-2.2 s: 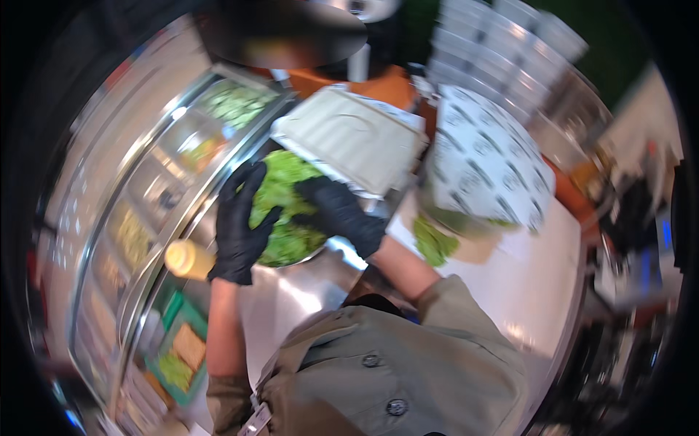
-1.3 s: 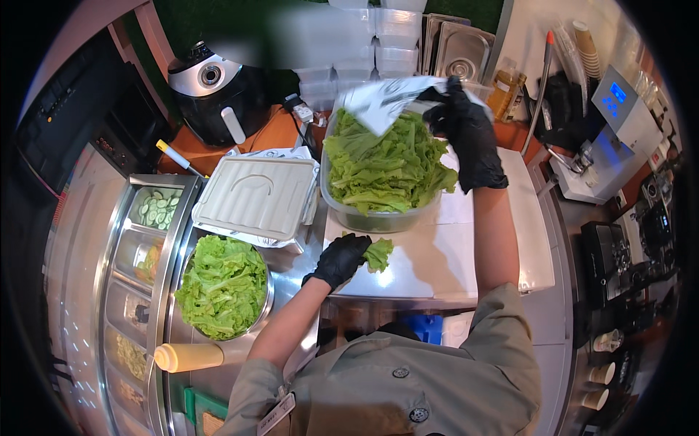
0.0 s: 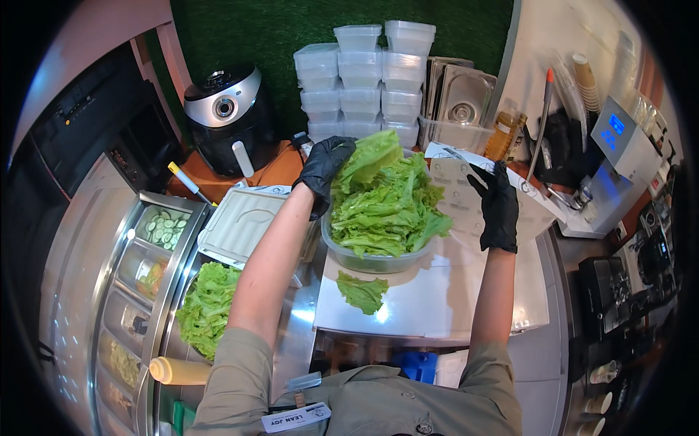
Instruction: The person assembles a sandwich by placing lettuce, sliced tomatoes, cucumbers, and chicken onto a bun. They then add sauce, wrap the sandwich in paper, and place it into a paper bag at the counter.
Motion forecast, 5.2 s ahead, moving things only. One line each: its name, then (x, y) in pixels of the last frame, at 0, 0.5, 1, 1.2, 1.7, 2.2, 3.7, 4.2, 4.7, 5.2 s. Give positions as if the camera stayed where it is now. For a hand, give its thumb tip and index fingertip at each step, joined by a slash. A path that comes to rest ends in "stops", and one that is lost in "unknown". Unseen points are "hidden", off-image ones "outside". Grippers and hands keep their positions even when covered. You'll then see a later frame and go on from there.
printed paper sheet: (486, 185) (461, 114) (372, 161) (377, 182) (368, 193) stops
large lettuce leaf: (371, 155) (342, 130) (237, 191) (238, 261) (221, 417) outside (214, 429) outside outside outside
glass display lid with steel handle: (133, 311) (133, 311) (133, 311) (133, 311) (133, 311) (133, 311) (133, 311) (133, 311) (98, 360) (58, 290)
left hand: (353, 147)/(356, 144) (331, 132)/(338, 132) (221, 216)/(227, 191) (221, 285)/(224, 260) (211, 428)/(208, 417) outside outside outside (126, 420)/(123, 411) unknown
right hand: (502, 169)/(488, 159) (448, 116)/(443, 107) (403, 224)/(394, 228) (420, 228)/(403, 235) (229, 429)/(204, 414) outside outside/(215, 429) outside/(185, 424) (172, 353)/(178, 337) (159, 280)/(153, 277)

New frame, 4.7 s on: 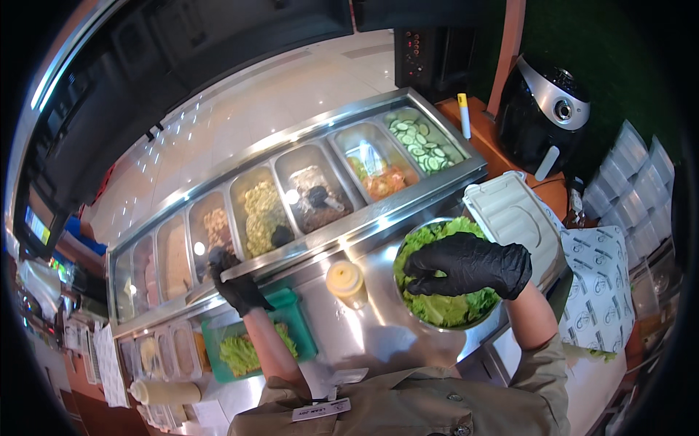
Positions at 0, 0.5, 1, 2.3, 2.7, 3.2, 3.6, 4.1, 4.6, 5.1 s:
glass display lid with steel handle: (273, 213) (279, 139) (274, 116) (219, 161) (257, 126) (272, 119) (274, 113) (266, 120) (216, 157) (194, 178)
tomato slices: hidden (374, 181) (379, 160) (263, 339) (266, 344) stops
tomato slices: hidden hidden hidden hidden hidden hidden hidden (387, 188) (354, 170) (291, 264)
small lettuce scrap: hidden (414, 225) hidden hidden hidden (397, 224) hidden hidden hidden hidden
left hand: (210, 265)/(216, 255) (123, 150)/(134, 138) (143, 124)/(138, 113) (144, 165)/(144, 153) (126, 139)/(127, 127) (111, 155)/(109, 144) (108, 159)/(104, 147) (111, 165)/(105, 150) (130, 194)/(126, 176) (169, 276)/(167, 256)
right hand: (416, 292)/(427, 278) (379, 180)/(372, 170) (372, 160)/(372, 150) (267, 349)/(254, 328) (398, 234)/(403, 233) (413, 218)/(413, 222) (421, 197)/(414, 199) (387, 189)/(383, 180) (353, 169)/(354, 163) (226, 343)/(224, 338)

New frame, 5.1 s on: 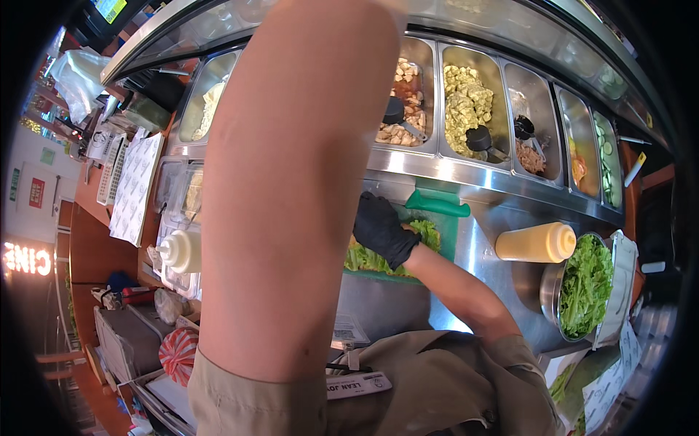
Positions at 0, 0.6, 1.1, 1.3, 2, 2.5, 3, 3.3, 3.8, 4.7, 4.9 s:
glass display lid with steel handle: (459, 13) (443, 9) (517, 19) (517, 20) (515, 18) (519, 15) (469, 63) (418, 91) (393, 97) stops
tomato slices: (507, 183) (354, 242) (360, 246) stops
cucumber slices: hidden hidden hidden hidden (590, 160) (619, 158) (633, 248) (574, 246) (369, 222) (390, 246) (394, 250)
left hand: (329, 98)/(338, 72) (334, 54)/(342, 25) outside outside outside outside outside (425, 118)/(432, 116) (335, 232)/(341, 216) (373, 249)/(369, 224) (372, 232)/(360, 204)
right hand: (345, 220)/(345, 213) (366, 238)/(364, 217) (620, 163)/(619, 157) (594, 169)/(596, 154) (587, 158)/(592, 153) (622, 159)/(621, 152) (635, 259)/(634, 230) (581, 254)/(585, 222) (378, 220)/(381, 212) (409, 243)/(419, 228) (403, 246)/(415, 221)

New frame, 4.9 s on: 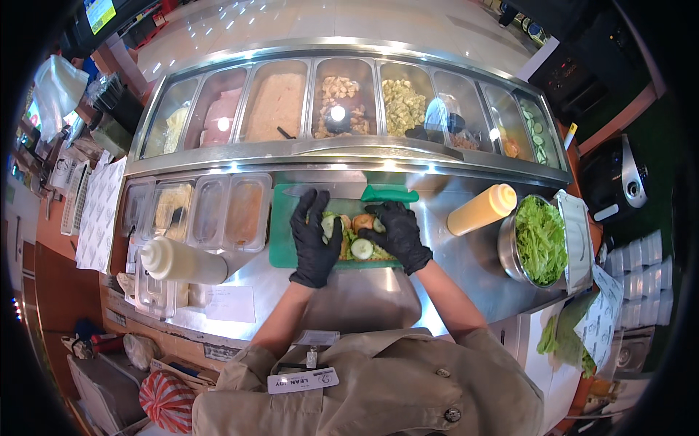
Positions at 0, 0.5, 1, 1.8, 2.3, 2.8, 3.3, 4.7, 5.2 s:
glass display lid with steel handle: (349, 109) (376, 107) (357, 19) (354, 15) (356, 16) (363, 16) (375, 19) (365, 28) (366, 29)
cucumber slices: (358, 238) (339, 237) stops
black measuring scoop: (419, 134) (419, 134) (415, 141) (417, 124) (407, 138) (412, 144) (409, 129) (401, 127) (410, 183)
portion of green chicken pieces: hidden hidden hidden hidden hidden hidden (406, 123) (398, 126) (409, 178)
left hand: (337, 220)/(325, 194) (372, 153)/(367, 143) outside outside outside outside outside outside outside
right hand: (365, 233)/(372, 210) (420, 213)/(417, 205) (414, 139)/(422, 140) (426, 133)/(418, 126) (411, 148)/(405, 139) (410, 148)/(413, 148) (416, 134)/(413, 137) (410, 125)/(407, 126) (423, 204)/(414, 210)

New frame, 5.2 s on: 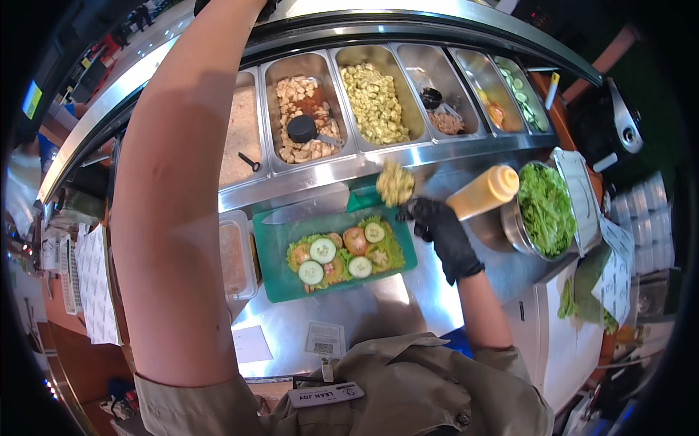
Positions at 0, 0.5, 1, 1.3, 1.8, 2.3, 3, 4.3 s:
glass display lid with steel handle: (306, 20) (303, 24) (300, 28) (306, 27) (297, 29) (293, 37) (287, 36) (287, 40)
black measuring scoop: (396, 189) (372, 248) (381, 239) (391, 228) (385, 123) (389, 117) stops
portion of green chicken pieces: (394, 183) (377, 217) (363, 246) (368, 248) (368, 248) (360, 250) hidden (354, 248)
right hand: (415, 206)/(406, 214) (383, 281)/(385, 263) (396, 273)/(394, 259) (397, 261)/(398, 248) (380, 187)/(394, 135) (359, 281)/(353, 219) (342, 247)/(340, 236) (364, 273)/(357, 261)

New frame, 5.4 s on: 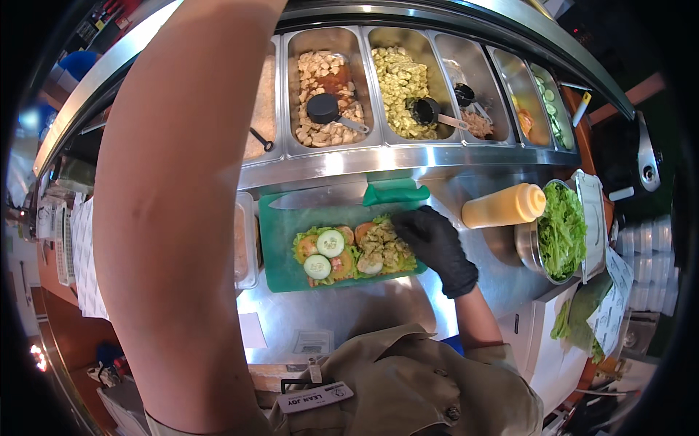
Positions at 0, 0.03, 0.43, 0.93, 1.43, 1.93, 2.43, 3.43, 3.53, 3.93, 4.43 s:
glass display lid with steel handle: (333, 7) (338, 2) (342, 0) (339, 3) outside outside outside outside outside outside outside
black measuring scoop: (426, 111) (426, 111) (426, 111) (426, 111) (426, 111) (420, 95) (400, 90) (398, 102) (398, 100) (399, 101) (414, 94)
right hand: (395, 235)/(396, 225) (391, 231)/(391, 220) (400, 233)/(391, 220) (368, 268)/(361, 244) (369, 269)/(362, 230) (432, 93)/(427, 88) (406, 93)/(399, 85) (411, 95)/(405, 101) (408, 94)/(402, 102) (403, 92)/(394, 98) (431, 95)/(423, 95)

